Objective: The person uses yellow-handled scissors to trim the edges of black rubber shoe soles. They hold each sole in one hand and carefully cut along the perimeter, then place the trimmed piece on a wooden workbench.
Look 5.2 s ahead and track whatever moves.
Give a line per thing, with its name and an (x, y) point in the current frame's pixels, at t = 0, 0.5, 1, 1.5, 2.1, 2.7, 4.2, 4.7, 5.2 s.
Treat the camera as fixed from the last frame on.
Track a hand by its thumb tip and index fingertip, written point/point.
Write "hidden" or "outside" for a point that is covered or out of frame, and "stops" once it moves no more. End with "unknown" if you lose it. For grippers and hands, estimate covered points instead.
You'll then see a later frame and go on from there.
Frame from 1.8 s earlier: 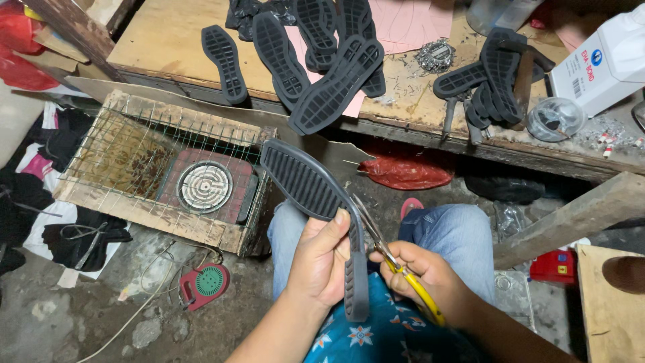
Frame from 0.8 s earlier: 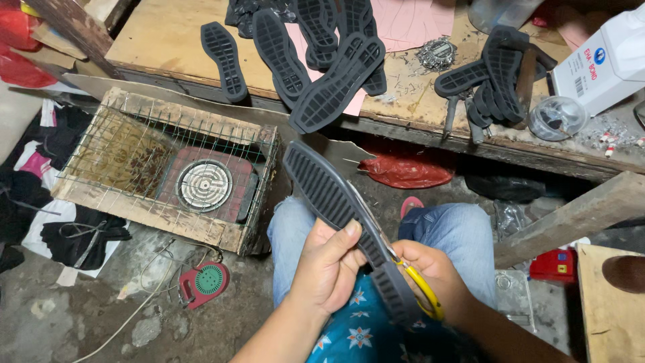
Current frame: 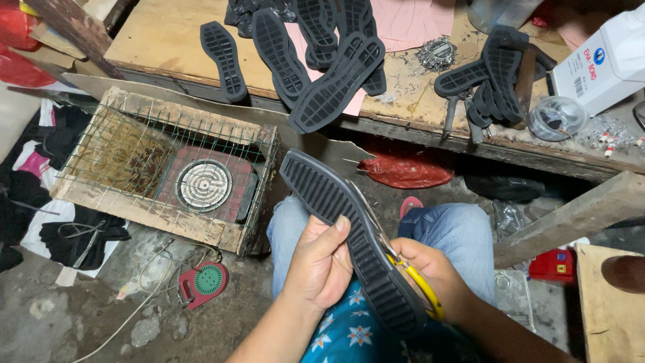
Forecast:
left hand: (344, 221)/(350, 203) (344, 222)/(349, 203) (342, 221)/(348, 202) (346, 224)/(351, 204) (345, 223)/(352, 203) (346, 224)/(354, 207) (351, 234)/(359, 214) (328, 208)/(335, 183) (344, 214)/(348, 192)
right hand: (395, 270)/(376, 262) (400, 270)/(381, 267) (397, 275)/(383, 267) (400, 273)/(381, 266) (400, 274)/(384, 268) (401, 272)/(384, 265) (403, 271)/(390, 258) (405, 280)/(392, 263) (403, 269)/(388, 254)

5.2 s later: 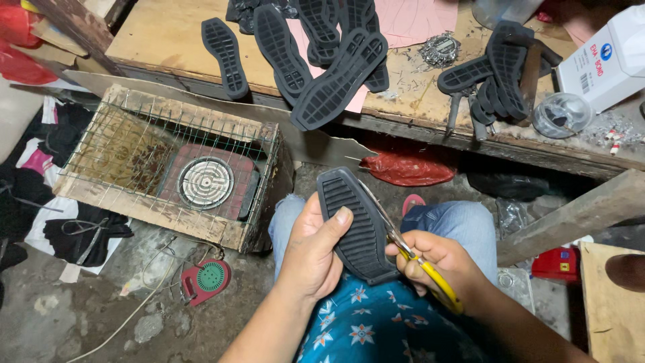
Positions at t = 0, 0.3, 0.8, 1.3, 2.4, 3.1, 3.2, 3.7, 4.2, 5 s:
yellow-handled scissors: (409, 252) (409, 251) (406, 248) (405, 248) (404, 248) (402, 244) (404, 237) (399, 249) (407, 241) (422, 238)
left hand: (347, 211)/(350, 189) (348, 213)/(353, 191) (341, 221)/(342, 194) (333, 220)/(337, 190) (319, 225)/(336, 199) (326, 222)/(341, 207) (315, 216)/(331, 205) (313, 212)/(327, 197) (338, 227)/(344, 209) (341, 233)/(348, 217)
right hand: (406, 267)/(390, 252) (415, 265)/(390, 259) (407, 276)/(405, 240) (400, 283)/(410, 246) (401, 277)/(401, 238) (399, 273)/(402, 233) (397, 273)/(404, 230) (399, 281)/(406, 246) (401, 280)/(412, 238) (423, 275)/(428, 230)

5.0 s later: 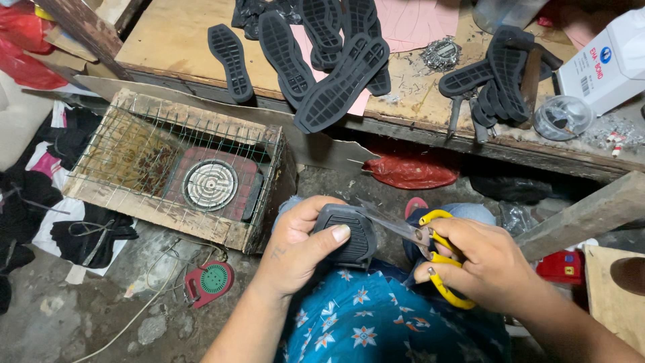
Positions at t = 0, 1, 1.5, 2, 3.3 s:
black rubber shoe sole: (354, 242) (352, 236) (362, 238) (366, 239) (310, 205)
yellow-handled scissors: (423, 239) (437, 244) (437, 243) (435, 238) (421, 243)
left hand: (343, 233)/(350, 217) (349, 241)/(361, 226) (358, 243)/(371, 229) (366, 250)/(372, 240) (314, 215)/(322, 193)
right hand: (424, 275)/(429, 231) (450, 282)/(444, 237) (444, 283)/(446, 235) (436, 272)/(427, 231) (419, 284)/(429, 239)

